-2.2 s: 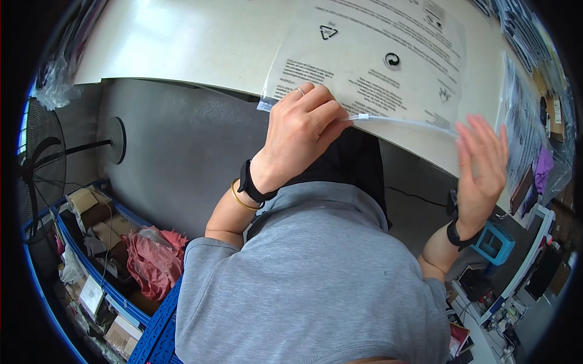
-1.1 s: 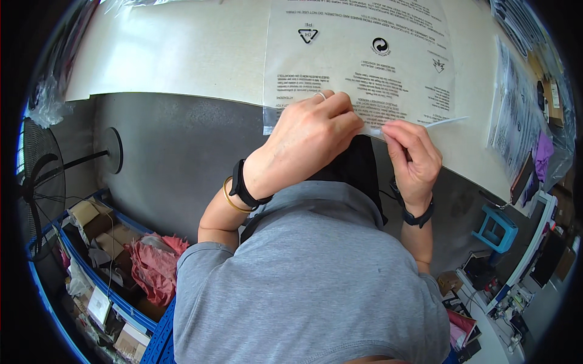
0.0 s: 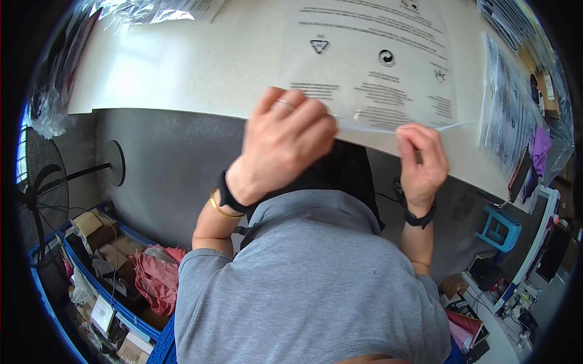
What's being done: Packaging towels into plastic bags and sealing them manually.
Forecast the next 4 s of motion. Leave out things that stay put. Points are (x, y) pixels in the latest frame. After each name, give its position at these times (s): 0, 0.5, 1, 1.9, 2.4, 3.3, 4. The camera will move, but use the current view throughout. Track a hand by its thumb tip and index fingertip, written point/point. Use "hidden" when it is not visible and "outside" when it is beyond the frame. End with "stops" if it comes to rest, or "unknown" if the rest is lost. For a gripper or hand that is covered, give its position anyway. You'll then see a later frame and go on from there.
clear printed zip bag: (375, 47) (372, 44) (377, 38) (357, 24) (355, 30) (346, 31) (365, 48)
left hand: (326, 133)/(325, 129) (305, 133)/(307, 124) (315, 142)/(318, 137) (314, 104)/(316, 77) (344, 111)/(344, 102) (348, 115)/(342, 110) (386, 154)/(396, 145)
right hand: (402, 136)/(403, 131) (425, 132)/(427, 121) (338, 150)/(335, 137) (449, 127)/(455, 120) (447, 134)/(450, 125) (446, 134)/(454, 122) (402, 139)/(422, 107)

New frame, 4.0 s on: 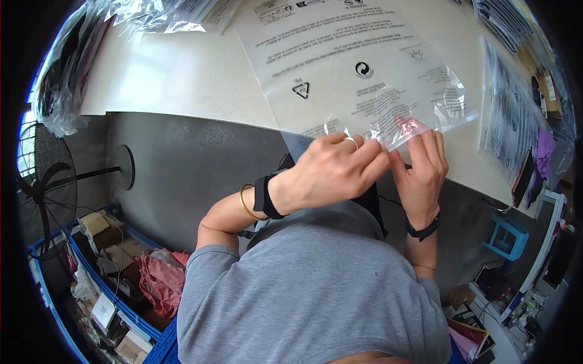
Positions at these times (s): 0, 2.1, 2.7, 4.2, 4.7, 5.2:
clear printed zip bag: (351, 58) (346, 44) stops
packaged striped microfiber beach towel: hidden outside (436, 14) (364, 81) (361, 93) (374, 85)
left hand: (370, 159)/(379, 151) (329, 136)/(334, 107) (330, 129)/(332, 102) (321, 149)/(350, 118) (322, 149)/(345, 119) (298, 129)/(312, 101)
right hand: (388, 145)/(407, 113) outside (503, 48)/(496, 30) (386, 161)/(383, 124) (396, 171)/(407, 138) (436, 159)/(441, 152)

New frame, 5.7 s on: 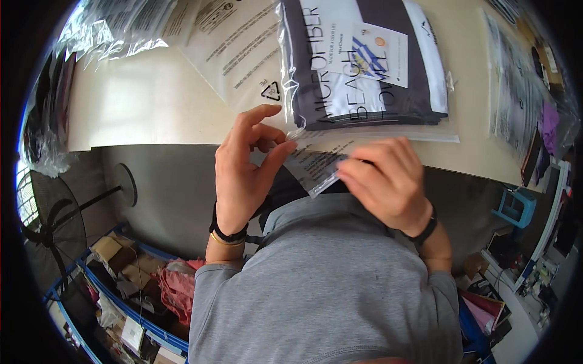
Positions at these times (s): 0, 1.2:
left hand: (292, 146)/(277, 121) (274, 124)/(263, 104)
right hand: (352, 168)/(354, 161) (447, 151)/(455, 143)

